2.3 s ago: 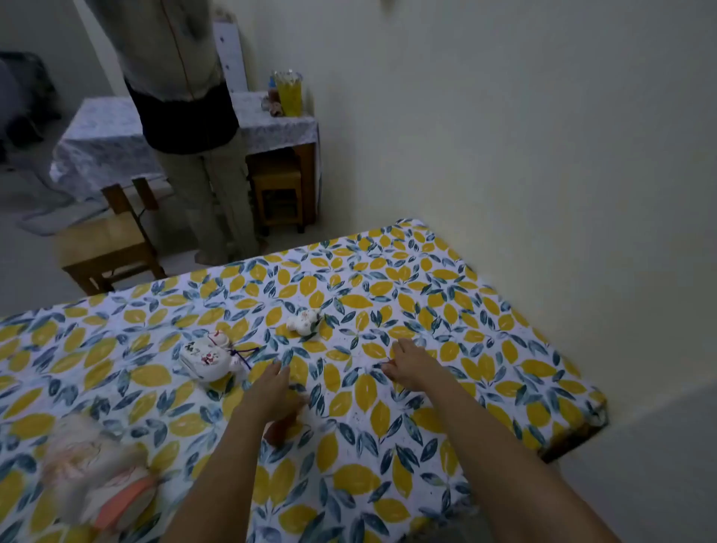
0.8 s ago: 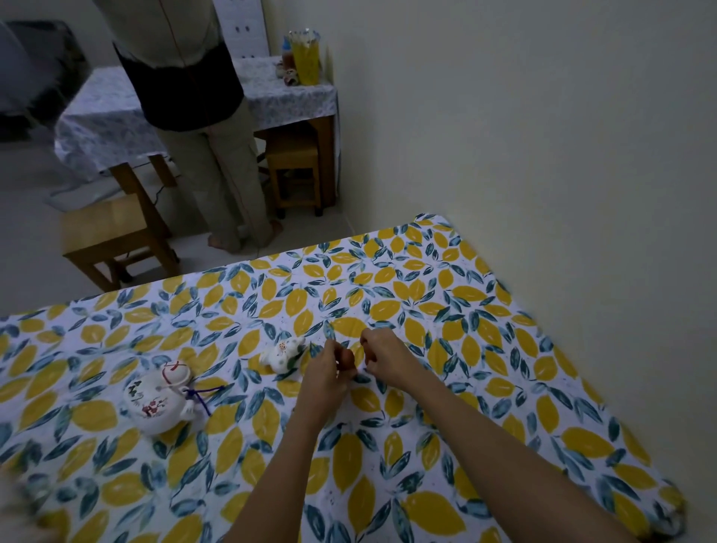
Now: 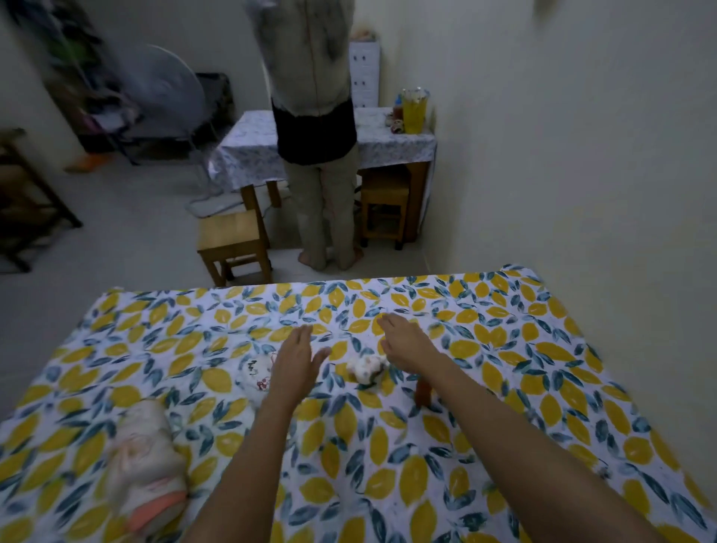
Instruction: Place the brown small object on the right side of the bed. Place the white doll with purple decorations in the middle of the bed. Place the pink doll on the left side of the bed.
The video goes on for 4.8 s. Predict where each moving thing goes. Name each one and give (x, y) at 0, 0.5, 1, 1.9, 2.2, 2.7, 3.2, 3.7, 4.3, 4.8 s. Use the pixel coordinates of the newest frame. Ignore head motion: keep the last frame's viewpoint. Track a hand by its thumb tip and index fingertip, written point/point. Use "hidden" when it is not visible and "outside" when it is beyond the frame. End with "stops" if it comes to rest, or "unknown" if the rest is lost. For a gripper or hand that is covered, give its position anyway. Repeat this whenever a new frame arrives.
white doll with purple decorations: (258, 375) (271, 382) (303, 386) (308, 397) stops
small white figurine: (365, 368) (359, 371) (358, 380) (359, 400) stops
large pink and cream doll: (146, 465) (146, 465) (146, 465) (146, 465) (146, 465) (146, 465) (154, 463) (178, 382) (197, 385) (198, 387)
left hand: (322, 347)/(301, 327) (272, 365)/(249, 358) (302, 399)/(291, 380) (299, 419)/(297, 389) (261, 395)/(241, 359) (94, 455)/(65, 442) (108, 455)/(132, 463) (153, 400)/(154, 375) (170, 417)/(169, 376) (130, 364)/(118, 332)
right hand: (382, 342)/(379, 318) (368, 377)/(357, 353) (354, 405)/(359, 370) (366, 410)/(360, 388) (345, 378)/(353, 338) (178, 418)/(194, 372) (137, 447)/(172, 428) (154, 402)/(193, 367) (193, 415)/(214, 371) (238, 350)/(256, 306)

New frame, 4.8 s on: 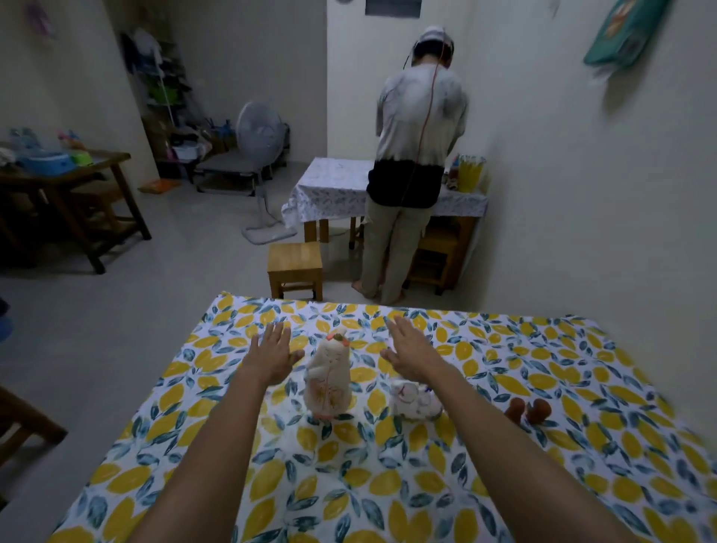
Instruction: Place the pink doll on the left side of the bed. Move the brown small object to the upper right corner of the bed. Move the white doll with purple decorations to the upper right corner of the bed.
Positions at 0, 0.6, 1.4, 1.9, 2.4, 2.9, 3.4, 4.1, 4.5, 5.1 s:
small brown figurine: (515, 410) (515, 410) (519, 406) (673, 424) outside outside stops
small brown figurine: (538, 412) (538, 412) (533, 410) outside outside outside stops
white doll with purple decorations: (416, 400) (416, 400) (416, 400) (416, 400) (416, 400) (416, 400) (416, 400) (423, 399) (514, 371) (653, 394)
small white figurine: (463, 410) (463, 410) (463, 410) hidden hidden hidden hidden (456, 410) (573, 396) (679, 419)
left hand: (302, 344)/(286, 319) (485, 281)/(453, 252) (522, 416)/(512, 398) (663, 427)/(674, 425) (708, 466)/outside (704, 463)/(716, 435) (550, 382)/(520, 345) (410, 405)/(411, 384) (500, 370)/(505, 359) (630, 378)/(645, 381)
right hand: (387, 344)/(397, 312) (629, 297)/(648, 261) (540, 420)/(534, 400) outside outside outside (566, 408)/(580, 370) (464, 414)/(461, 401) (572, 400)/(579, 398) (678, 419)/(685, 424)

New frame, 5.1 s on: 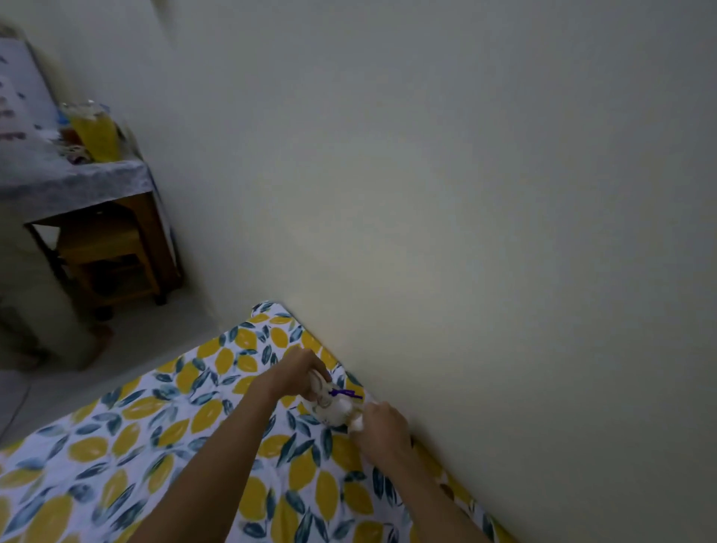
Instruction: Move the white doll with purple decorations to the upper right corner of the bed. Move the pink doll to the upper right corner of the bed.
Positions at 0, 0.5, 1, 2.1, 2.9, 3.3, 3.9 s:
white doll with purple decorations: (330, 402) (338, 392) (326, 386) stops
large pink and cream doll: hidden hidden hidden hidden (76, 434) (280, 318) (295, 319)
left hand: (306, 393)/(322, 383) (317, 384)/(334, 371) (275, 384)/(268, 333) unknown
right hand: (356, 426)/(362, 430) (358, 426)/(365, 424) (318, 401)/(341, 390) unknown

